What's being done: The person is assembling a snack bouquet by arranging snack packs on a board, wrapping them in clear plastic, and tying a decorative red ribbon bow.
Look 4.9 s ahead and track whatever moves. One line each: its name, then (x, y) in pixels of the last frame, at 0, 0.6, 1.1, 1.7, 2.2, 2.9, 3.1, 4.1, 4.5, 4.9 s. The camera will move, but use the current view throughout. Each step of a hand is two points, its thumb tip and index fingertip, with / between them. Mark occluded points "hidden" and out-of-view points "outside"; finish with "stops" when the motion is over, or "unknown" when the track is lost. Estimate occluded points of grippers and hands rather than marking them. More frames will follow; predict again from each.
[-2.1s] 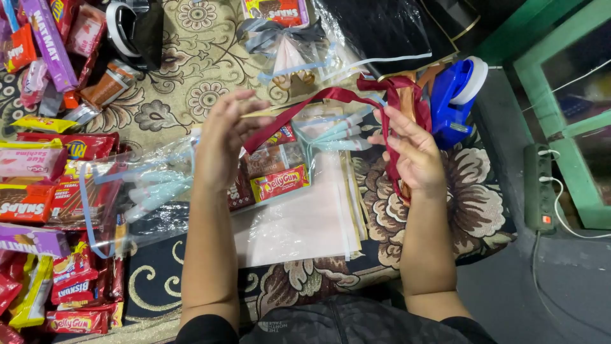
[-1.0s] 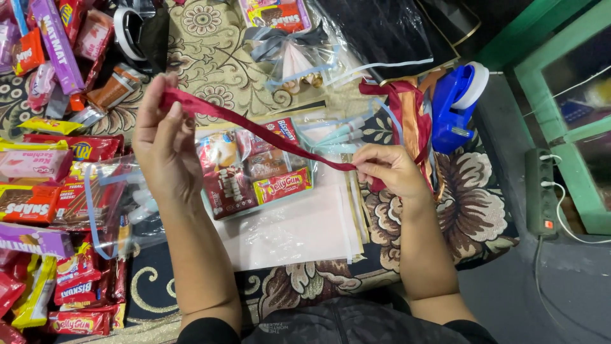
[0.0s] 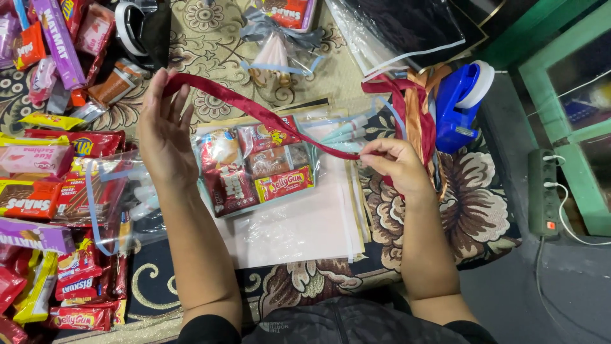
red satin ribbon: (301, 137) (316, 109) (311, 112) (308, 122) (309, 122) (340, 154) (345, 156) (345, 165) (342, 171) (341, 158)
left hand: (149, 101)/(161, 73) (131, 101)/(173, 72) (116, 105)/(151, 73) (109, 106)/(139, 76) (122, 105)/(148, 83) (328, 160)/(334, 131) (340, 171)/(348, 147) (345, 171)/(346, 167) (342, 175)/(341, 173) (309, 162)/(316, 159)
right hand: (363, 158)/(361, 148) (417, 134)/(420, 122) (395, 139)/(394, 127) (381, 139)/(378, 134) (393, 139)/(387, 137) (360, 160)/(353, 153) (363, 162)/(356, 155) (349, 171)/(352, 165) (346, 178)/(349, 174) (365, 158)/(366, 154)

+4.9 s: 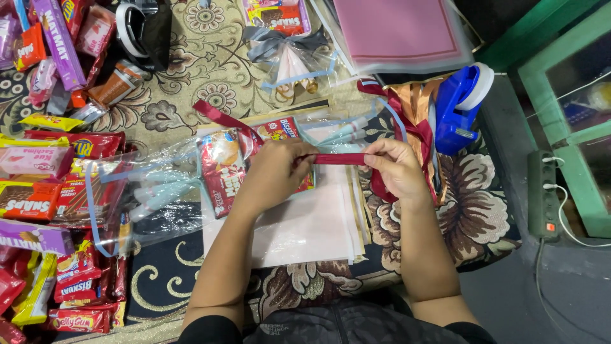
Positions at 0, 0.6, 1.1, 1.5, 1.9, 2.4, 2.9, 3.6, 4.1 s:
red satin ribbon: (342, 159) (347, 132) (369, 96) (528, 126) (503, 98) (474, 95) (467, 93) (460, 96) (442, 100)
left hand: (310, 163)/(316, 159) (215, 121)/(223, 104) (151, 107)/(147, 79) (314, 137)/(291, 91) (352, 188)/(341, 115) (343, 191)/(339, 110) (336, 177)/(325, 109) (335, 167)/(324, 130) (334, 162)/(324, 137)
right hand: (365, 158)/(366, 155) (418, 131)/(414, 124) (449, 125)/(454, 112) (511, 157)/(539, 153) (475, 126)/(485, 106) (447, 120)/(452, 99) (441, 121)/(442, 100) (424, 123)/(424, 103) (402, 127)/(411, 110)

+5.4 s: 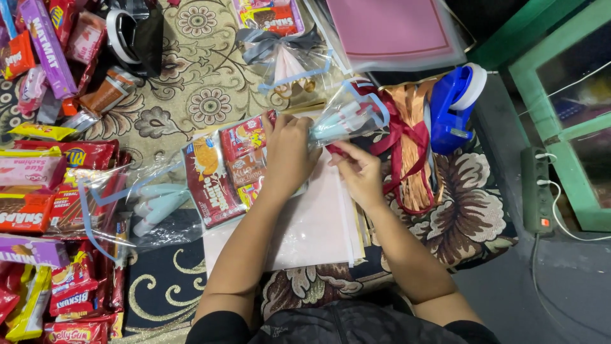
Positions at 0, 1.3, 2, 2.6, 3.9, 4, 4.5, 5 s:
red satin ribbon: (374, 148) (325, 97) (310, 103) (310, 107) (307, 126) stops
left hand: (317, 151)/(311, 127) (327, 157)/(319, 134) (326, 156)/(318, 134) (333, 156)/(320, 138) (307, 124)/(307, 119) (298, 128)/(298, 123) (303, 107)/(300, 101) (313, 119)/(324, 107)
right hand: (334, 158)/(333, 143) (316, 161)/(318, 145) (328, 170)/(326, 165) (329, 199)/(327, 199) (325, 200)/(311, 201) (325, 201)/(311, 204) (309, 206)/(299, 207) (301, 179)/(288, 182)

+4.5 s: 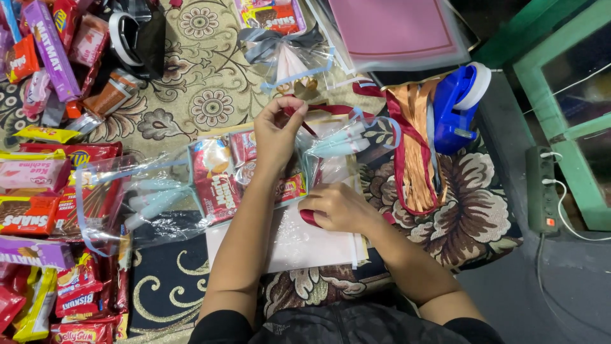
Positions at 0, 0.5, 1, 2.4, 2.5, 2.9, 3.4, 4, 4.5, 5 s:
red satin ribbon: (307, 129) (310, 129) (343, 145) (315, 125) (313, 123) (313, 126) (307, 135) (314, 130) (312, 127) (309, 128)
left hand: (305, 109)/(302, 104) (315, 123)/(327, 110) (328, 170)/(337, 163) (325, 132)/(325, 134) (317, 128)/(320, 131) (318, 130)/(321, 137) (320, 146)/(316, 138) (311, 127)/(307, 128) (312, 133)/(302, 133) (310, 132)/(306, 134)
right hand: (312, 209)/(301, 209) (304, 184)/(290, 186) (332, 144)/(331, 134) (339, 112)/(334, 104) (340, 114)/(334, 105) (346, 124)/(343, 117) (330, 185)/(312, 180) (325, 137)/(320, 126) (349, 127)/(338, 108) (314, 139)/(316, 121)

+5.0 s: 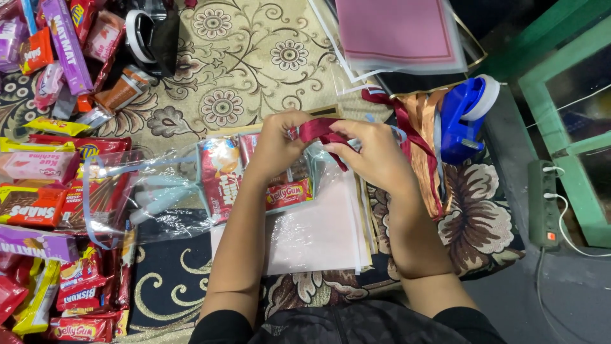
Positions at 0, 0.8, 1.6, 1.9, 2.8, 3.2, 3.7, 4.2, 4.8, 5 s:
red satin ribbon: (323, 132) (317, 133) (320, 139) (322, 138) (321, 141) (324, 143) (328, 149) (326, 150) (328, 156) (328, 156)
left hand: (323, 135)/(320, 138) (311, 138)/(316, 138) (313, 148)/(335, 126) (317, 144)/(324, 137) (328, 150)/(335, 142) (327, 150)/(335, 144) (328, 144)/(330, 148) (322, 138)/(325, 137) (326, 157)/(338, 146) (328, 156)/(333, 147)
right hand: (328, 142)/(330, 125) (327, 144)/(336, 137) (323, 142)/(325, 141) (323, 141)/(326, 139) (330, 137)/(332, 138) (335, 144)/(338, 140) (333, 146)/(329, 146) (337, 151)/(335, 152) (340, 162)/(335, 164) (340, 150)/(336, 153)

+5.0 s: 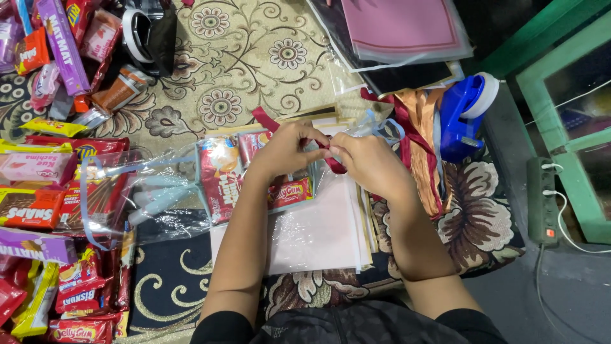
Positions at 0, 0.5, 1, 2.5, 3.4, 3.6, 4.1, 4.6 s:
left hand: (327, 153)/(332, 144) (324, 156)/(329, 147) (322, 161)/(336, 138) (320, 150)/(320, 143) (317, 147)/(316, 143) (315, 150)/(321, 143) (304, 144)/(314, 139) (301, 118)/(298, 120)
right hand: (339, 147)/(335, 151) (349, 169)/(349, 170) (331, 186)/(330, 183) (323, 178)/(327, 186) (322, 195)/(335, 197) (322, 188)/(330, 189) (325, 182)/(332, 194) (319, 188)/(334, 199)

